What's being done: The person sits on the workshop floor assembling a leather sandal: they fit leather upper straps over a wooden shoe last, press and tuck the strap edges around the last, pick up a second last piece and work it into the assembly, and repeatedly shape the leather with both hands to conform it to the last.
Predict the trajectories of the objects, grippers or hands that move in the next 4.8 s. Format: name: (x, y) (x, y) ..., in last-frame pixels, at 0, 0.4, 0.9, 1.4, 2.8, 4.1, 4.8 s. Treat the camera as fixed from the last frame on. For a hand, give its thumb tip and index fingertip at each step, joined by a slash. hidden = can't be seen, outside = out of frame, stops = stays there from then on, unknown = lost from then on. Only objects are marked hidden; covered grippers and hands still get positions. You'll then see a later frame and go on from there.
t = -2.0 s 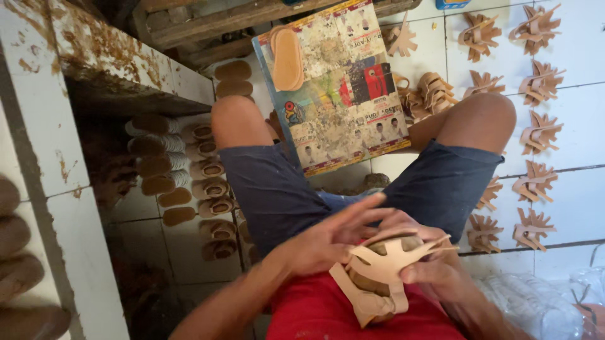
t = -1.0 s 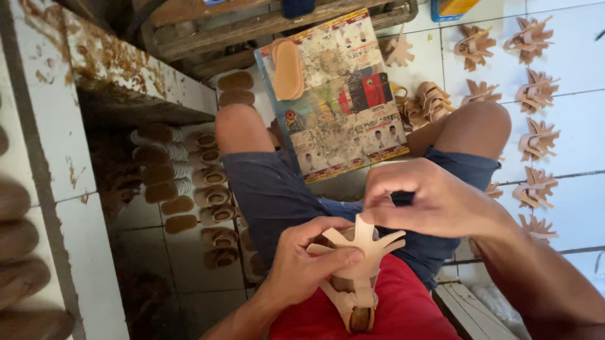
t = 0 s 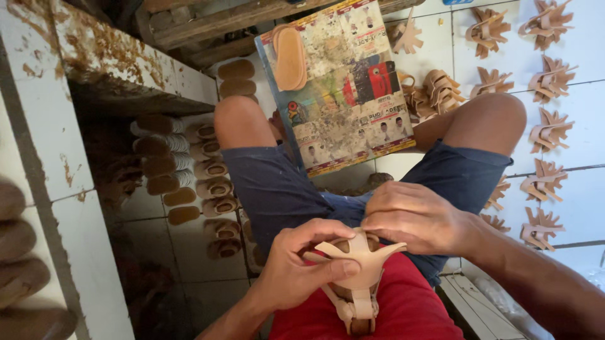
tan leather sandal on a wooden last: (357, 279) (357, 282) (364, 289) (362, 294) (339, 274) (349, 276) (361, 277)
left hand: (352, 268)/(349, 236) (354, 272)/(351, 240) (362, 302)/(352, 261) (358, 312)/(350, 271) (317, 265)/(321, 235) (341, 272)/(340, 235) (353, 274)/(341, 215)
right hand: (375, 236)/(368, 222) (378, 240)/(366, 236) (390, 285)/(377, 262) (387, 299)/(372, 274) (356, 234)/(351, 238) (361, 230)/(358, 239) (378, 240)/(369, 181)

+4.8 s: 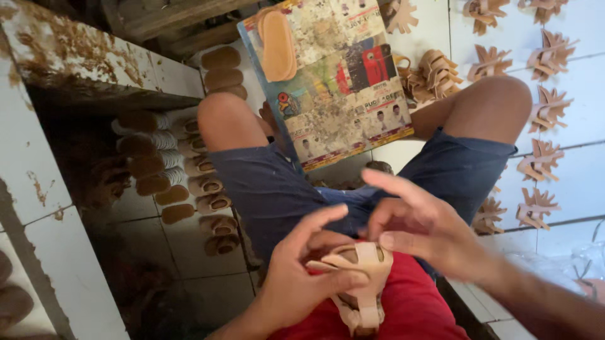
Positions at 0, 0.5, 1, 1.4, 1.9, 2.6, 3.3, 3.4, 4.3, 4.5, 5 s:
tan leather sandal on a wooden last: (364, 281) (368, 276) (374, 291) (364, 280) (362, 299) (318, 183) (333, 180) (332, 179) (301, 124) (254, 157) (259, 158)
left hand: (356, 281)/(340, 216) (338, 248)/(342, 250) (356, 269)/(405, 214) (340, 275)/(345, 255) (348, 273)/(370, 233) (304, 176)/(313, 166) (322, 181)/(312, 149) (322, 186)/(319, 152) (284, 157)/(268, 150) (261, 159)/(248, 154) (259, 158)/(248, 153)
right hand: (380, 242)/(368, 177) (385, 263)/(371, 228) (399, 298)/(376, 253) (380, 274)/(370, 189) (383, 311)/(375, 205) (351, 251)/(371, 169) (355, 216)/(370, 185) (356, 219)/(373, 191) (324, 168)/(334, 140) (269, 168)/(248, 145) (259, 148)/(259, 141)

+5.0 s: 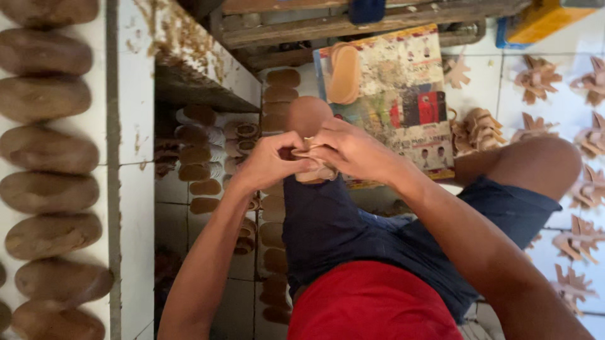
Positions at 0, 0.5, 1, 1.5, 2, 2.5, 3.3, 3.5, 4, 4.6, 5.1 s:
tan leather sandal on a wooden last: (315, 165) (317, 164) (319, 164) (324, 179) (331, 184) (352, 171) (363, 156) (366, 159) (363, 179) (331, 170) (333, 180)
left hand: (314, 165)/(304, 159) (313, 163)/(307, 157) (315, 178)/(310, 165) (319, 201)/(313, 181) (319, 206)/(314, 191) (327, 198)/(317, 190) (329, 178)/(372, 168) (332, 181)/(375, 174) (331, 184)/(359, 186) (324, 189)/(313, 178) (322, 197)/(310, 187)
right hand: (318, 156)/(319, 150) (321, 155)/(318, 149) (322, 171)/(320, 147) (320, 198)/(327, 170) (324, 169)/(322, 164) (370, 158)/(339, 137) (350, 120)/(343, 131) (354, 124)/(354, 134) (361, 156)/(373, 140) (327, 157)/(322, 150) (338, 177)/(324, 168)

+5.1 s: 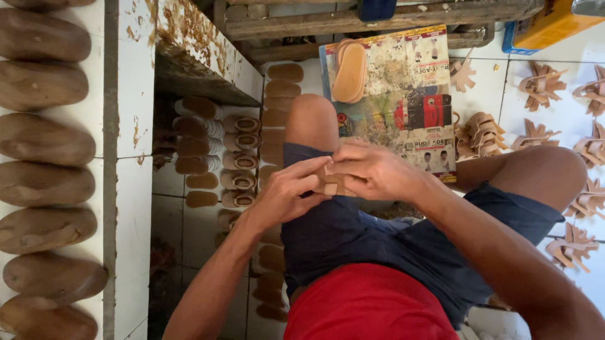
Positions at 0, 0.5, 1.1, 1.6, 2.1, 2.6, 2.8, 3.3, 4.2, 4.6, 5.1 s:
tan leather sandal on a wooden last: (337, 181) (349, 179) (349, 161) (358, 124) (344, 129) (328, 139) (319, 140) (324, 158) (331, 152) (343, 154) (351, 167)
left hand: (325, 198)/(314, 187) (330, 195)/(320, 188) (342, 186)/(323, 173) (343, 162)/(321, 112) (341, 155)/(329, 119) (320, 137)/(326, 114) (298, 122)/(312, 111) (316, 142)/(321, 134) (291, 131)/(341, 117) (308, 134)/(357, 123) (321, 141)/(371, 136)
right hand: (343, 179)/(329, 169) (342, 161)/(333, 138) (379, 136)/(379, 106) (372, 152)/(356, 128) (354, 153)/(343, 131) (344, 136)/(333, 114) (352, 122)/(337, 94) (339, 146)/(328, 124) (366, 198)/(367, 177) (385, 194)/(389, 193) (370, 198)/(357, 199)

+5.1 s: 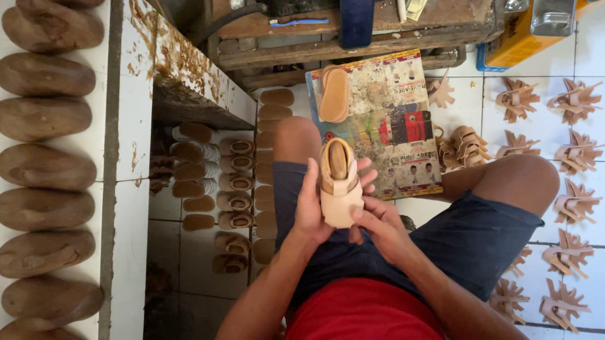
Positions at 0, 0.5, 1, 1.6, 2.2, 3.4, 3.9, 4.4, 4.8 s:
tan leather sandal on a wooden last: (340, 183) (353, 182) (345, 205) (254, 238) hidden outside hidden hidden hidden
light wooden shoe last: hidden hidden hidden outside hidden outside (93, 320) (403, 136) (406, 138)
brown wooden shoe last: hidden hidden hidden outside hidden outside outside (383, 136) (387, 129)
tan insole: (334, 94) (334, 94) (334, 94) (334, 94) (334, 94) (334, 94) (334, 94) (334, 94) (341, 80)
left hand: (308, 159)/(355, 152) (309, 165)/(338, 156) (332, 240)/(336, 180) (236, 241)/(248, 228) (220, 261)/(225, 267) outside outside (408, 147)/(400, 125) (343, 62)/(337, 38)
right hand: (358, 212)/(347, 214) (370, 209)/(357, 211) (359, 215)/(358, 225) (342, 168)/(346, 178) (397, 165)/(393, 167) (337, 119)/(341, 115) (335, 175)/(326, 169) (407, 120)/(386, 121) (412, 118)/(399, 112)

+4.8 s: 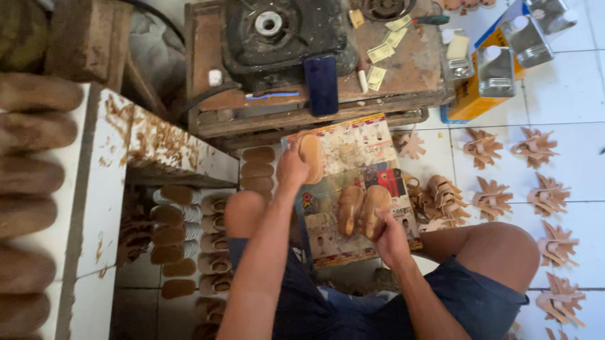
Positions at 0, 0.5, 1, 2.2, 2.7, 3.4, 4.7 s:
light wooden shoe last: (375, 211) (379, 211) (348, 205) (364, 234) (422, 314) (386, 249) (348, 205)
tan insole: (310, 158) (314, 157) (337, 200) (357, 227) (423, 285) (381, 232) (355, 200)
left hand: (308, 146)/(301, 124) (315, 148)/(312, 148) (339, 224)/(324, 196) (375, 274)/(342, 202) outside/(421, 265) (409, 313)/(363, 219) (369, 207)/(347, 169)
right hand: (376, 197)/(365, 189) (383, 212)/(376, 191) (357, 236)/(368, 201) (396, 268)/(388, 221) (460, 293)/(413, 275) (384, 285)/(422, 264) (444, 185)/(443, 181)

